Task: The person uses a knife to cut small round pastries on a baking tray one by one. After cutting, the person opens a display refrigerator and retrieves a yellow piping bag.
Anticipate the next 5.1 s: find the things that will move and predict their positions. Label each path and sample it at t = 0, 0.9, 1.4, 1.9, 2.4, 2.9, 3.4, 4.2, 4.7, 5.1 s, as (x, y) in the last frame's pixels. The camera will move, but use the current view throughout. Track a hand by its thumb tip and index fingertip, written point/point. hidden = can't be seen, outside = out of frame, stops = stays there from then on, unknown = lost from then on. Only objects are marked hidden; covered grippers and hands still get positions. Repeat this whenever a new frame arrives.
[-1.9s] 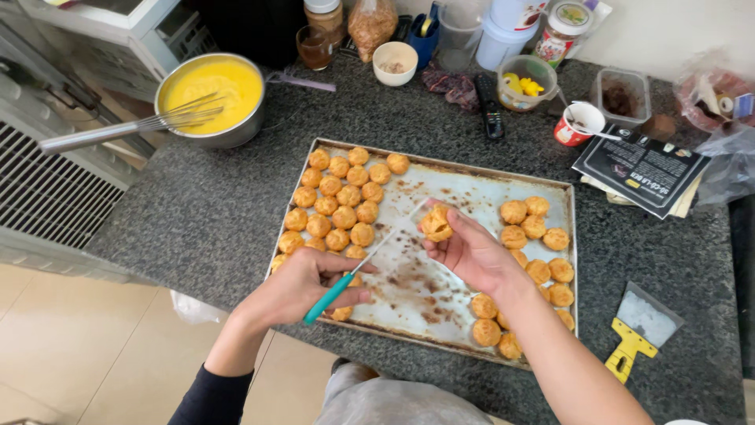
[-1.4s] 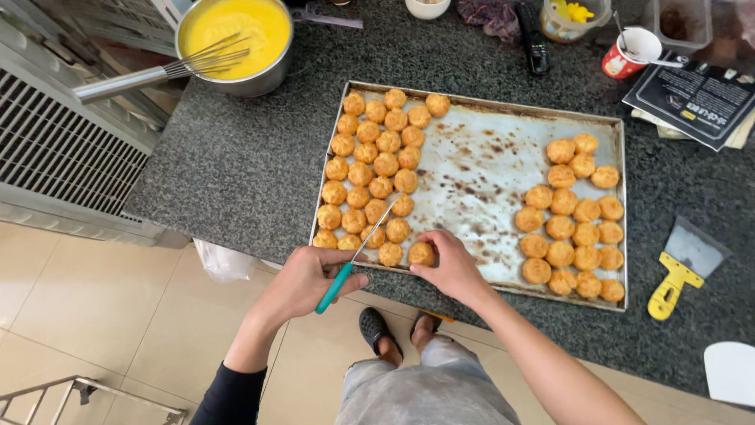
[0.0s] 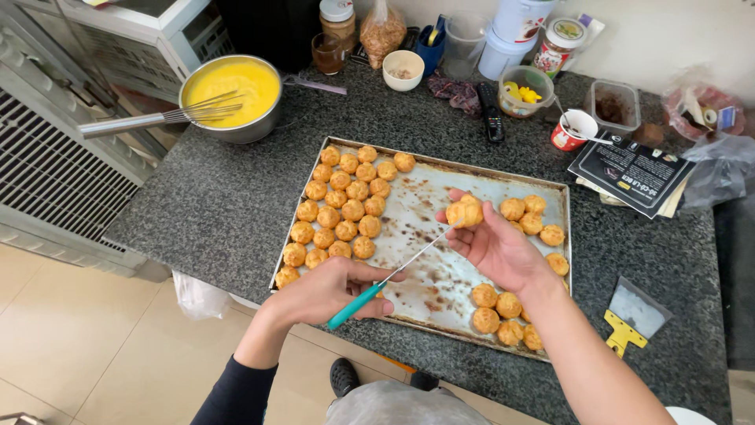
teal-handled scissors: (380, 284) (374, 280) (369, 284) (347, 277) (342, 282) (368, 273) (377, 280) stops
small round pastry: (465, 213) (440, 221) (427, 220) (425, 232) (404, 250) (393, 260) stops
small round pastry: (517, 220) (517, 220) (517, 220) (517, 220) (517, 220) (500, 226) (494, 195) (473, 201) (464, 209) (458, 213)
left hand: (392, 313)/(405, 279) (382, 307)/(385, 274) (382, 310)/(387, 281) (363, 295)/(366, 270) (358, 301)/(354, 276) (382, 294)/(372, 270) (390, 306)/(396, 277) (386, 309)/(393, 278) (384, 307)/(387, 275) (383, 310)/(385, 278)
right hand: (489, 200)/(453, 192) (462, 200)/(427, 202) (450, 202)/(417, 204) (426, 237)/(422, 222) (404, 261)/(414, 236) (492, 246)/(494, 218) (495, 200)/(463, 188) (483, 197)/(446, 189) (472, 202)/(436, 196) (462, 208)/(426, 205)

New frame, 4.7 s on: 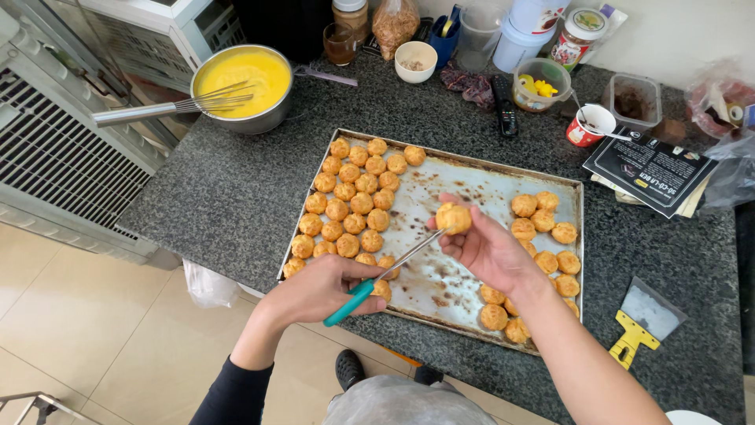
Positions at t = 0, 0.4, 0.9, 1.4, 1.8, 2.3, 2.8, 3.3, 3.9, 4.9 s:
teal-handled scissors: (374, 280) (375, 280) (374, 285) (351, 275) (350, 279) (362, 266) (382, 277) (403, 279) (409, 278) (368, 263)
small round pastry: (453, 218) (446, 223) (442, 222) (433, 221) (396, 244) stops
small round pastry: (492, 293) hidden hidden hidden hidden (446, 250) (492, 191) (526, 202) (501, 223) (455, 217)
left hand: (384, 306)/(389, 274) (384, 309)/(386, 278) (387, 313)/(392, 285) (366, 295)/(368, 272) (365, 297)/(362, 276) (379, 285)/(372, 265) (394, 302)/(400, 278) (415, 308)/(423, 278) (421, 306)/(423, 274) (386, 285)/(388, 262)
right hand: (477, 204)/(441, 197) (467, 210)/(431, 206) (459, 212)/(424, 208) (428, 234)/(431, 218) (428, 236)/(432, 217) (441, 276)/(441, 253) (501, 200)/(470, 188) (520, 200)/(475, 197) (495, 216)/(461, 211) (455, 229)/(443, 213)

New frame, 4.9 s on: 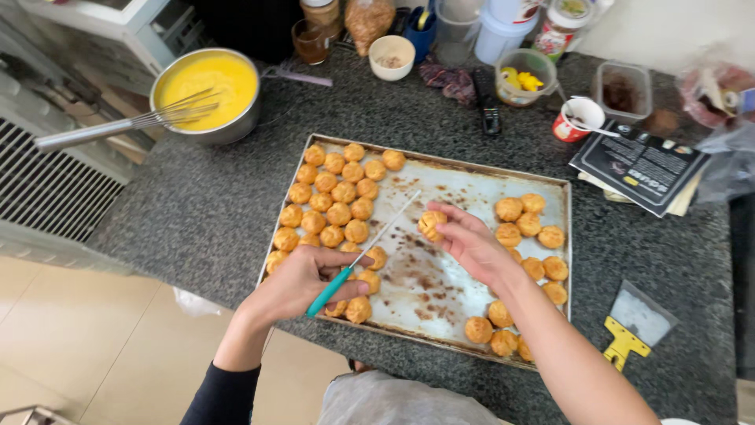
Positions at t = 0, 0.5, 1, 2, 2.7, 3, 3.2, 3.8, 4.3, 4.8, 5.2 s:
teal-handled scissors: (350, 267) (342, 281) (367, 267) (366, 288) (375, 284) (374, 285) (373, 286) (329, 271) (316, 271) (366, 253) (365, 257)
small round pastry: (433, 224) (413, 233) (370, 240) stops
small round pastry: (478, 329) (478, 329) (437, 304) (450, 239) (438, 252) (446, 251) (445, 250) (426, 232) (382, 229) (375, 216) (375, 216)
small round pastry: (517, 245) (517, 245) (517, 245) (517, 245) (517, 245) (517, 245) (517, 245) (517, 245) (517, 245) (489, 261) (488, 240)
left hand: (368, 289)/(372, 265) (356, 300)/(358, 276) (377, 288)/(378, 271) (373, 319)/(391, 287) (380, 316)/(392, 280) (378, 317)/(390, 282) (375, 318)/(386, 288) (340, 294)/(348, 268) (328, 289)/(330, 268) (371, 274)/(374, 257) (375, 279)/(376, 258)
right hand: (441, 226)/(429, 209) (414, 235)/(426, 214) (448, 317)/(447, 292) (505, 214)/(459, 210) (472, 232)/(440, 220) (475, 228)/(439, 221) (474, 228)/(437, 220) (431, 233)/(428, 218) (383, 236)/(400, 214) (486, 271)/(503, 260) (503, 236)/(501, 229)

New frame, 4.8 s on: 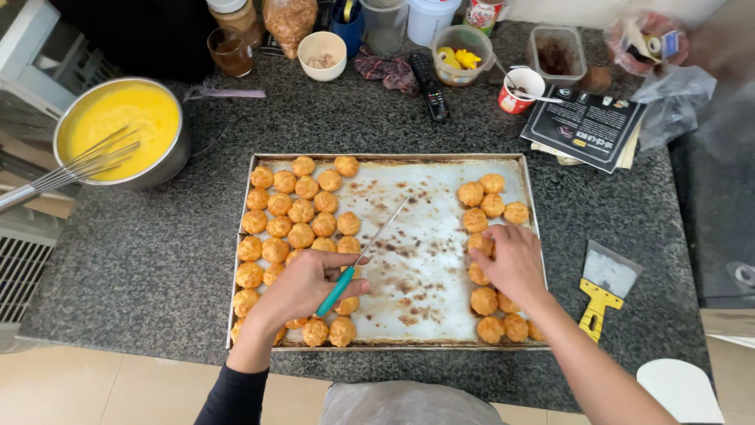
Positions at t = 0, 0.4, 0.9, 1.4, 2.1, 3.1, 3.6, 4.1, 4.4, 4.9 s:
teal-handled scissors: (353, 267) (352, 272) (360, 294) (351, 289) (357, 285) (299, 259) (316, 253) (374, 255) (362, 262) (379, 285)
small round pastry: (480, 244) (482, 231) (444, 237) (432, 243) (424, 242) (384, 189) (362, 197) stops
small round pastry: (474, 220) (474, 220) (474, 220) (474, 220) (474, 220) (474, 220) (474, 220) (493, 219) (492, 212) (483, 211)
left hand: (364, 289)/(361, 268) (369, 293)/(364, 269) (375, 325)/(385, 286) (364, 321)/(370, 282) (369, 317)/(370, 278) (318, 274)/(316, 252) (331, 268)/(328, 249) (386, 278)/(379, 255) (379, 283)/(377, 258) (396, 315)/(403, 279)
right hand: (474, 250)/(488, 235) (484, 213)/(480, 206) (476, 180)/(433, 181) (460, 195)/(426, 183) (449, 200)/(411, 196) (385, 193)/(385, 180) (381, 194)/(392, 175) (487, 245)/(488, 216) (478, 220)/(485, 199) (491, 192)/(451, 182)

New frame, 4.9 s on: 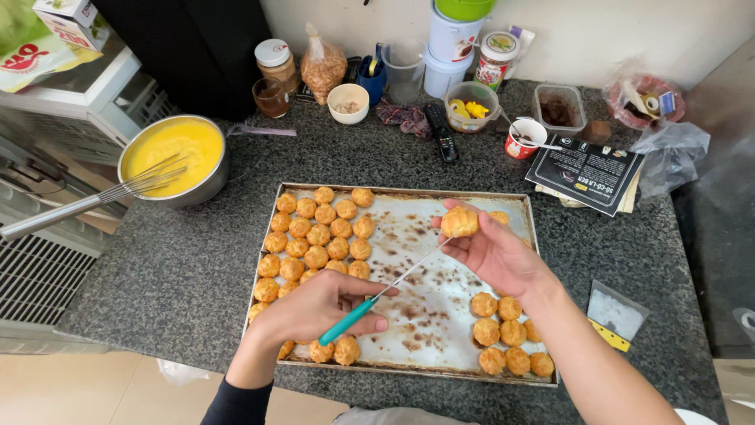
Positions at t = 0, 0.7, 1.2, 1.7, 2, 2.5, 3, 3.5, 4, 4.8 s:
teal-handled scissors: (373, 300) (366, 294) (362, 291) (338, 276) (334, 267) (336, 265) (360, 264) (372, 270) stops
small round pastry: (459, 222) (440, 236) (423, 234) (421, 211) (405, 186) (380, 188) stops
small round pastry: (475, 215) (475, 215) (475, 215) (475, 215) (475, 215) (475, 215) (470, 205) (455, 197) (449, 206) (431, 211)
left hand: (387, 329)/(397, 296) (375, 323)/(375, 291) (375, 321)/(377, 289) (357, 297)/(361, 273) (353, 282)/(352, 264) (351, 279)/(350, 265) (373, 279)/(371, 263) (384, 295)/(390, 267) (377, 295)/(382, 267) (378, 292)/(379, 263)
right hand: (484, 213)/(447, 204) (459, 217)/(427, 210) (445, 215)/(410, 216) (430, 222)/(419, 207) (400, 203)/(408, 190) (435, 200)/(441, 191) (469, 222)/(475, 197) (475, 188)/(444, 181) (468, 192)/(439, 190) (450, 193)/(417, 197)

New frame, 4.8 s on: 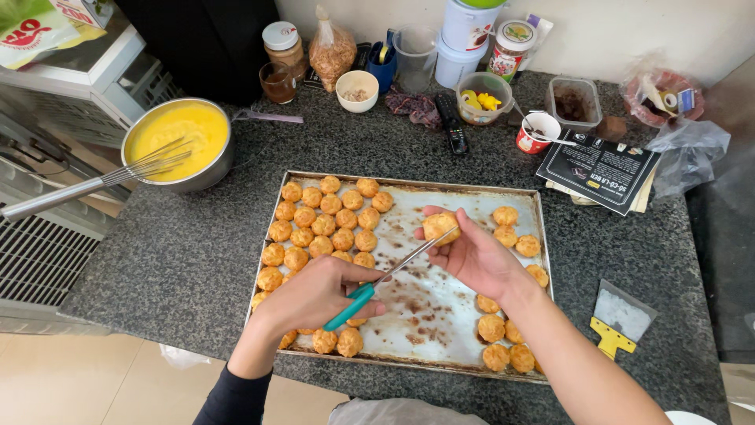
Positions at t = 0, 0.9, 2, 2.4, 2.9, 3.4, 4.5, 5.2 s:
teal-handled scissors: (374, 283) (351, 280) (376, 269) (376, 272) (343, 271) (350, 272) (394, 316) (396, 336)
small round pastry: (441, 228) (437, 224) (432, 226) (438, 225) (441, 213) (421, 204) (425, 221) (425, 221)
small round pastry: (505, 217) (505, 217) (505, 217) (505, 217) (505, 217) (505, 217) (486, 232) (487, 257)
left hand: (384, 311)/(385, 280) (366, 303)/(373, 279) (379, 295)/(373, 283) (383, 297)/(377, 280) (357, 294)/(345, 274) (369, 288)/(352, 269) (414, 345)/(419, 307) (412, 373)/(409, 325)
right hand: (461, 209)/(426, 211) (454, 220)/(436, 210) (447, 220)/(427, 212) (458, 214)/(431, 220) (440, 219)/(439, 203) (418, 211)/(438, 192) (506, 222)/(470, 207) (507, 243)/(470, 233)

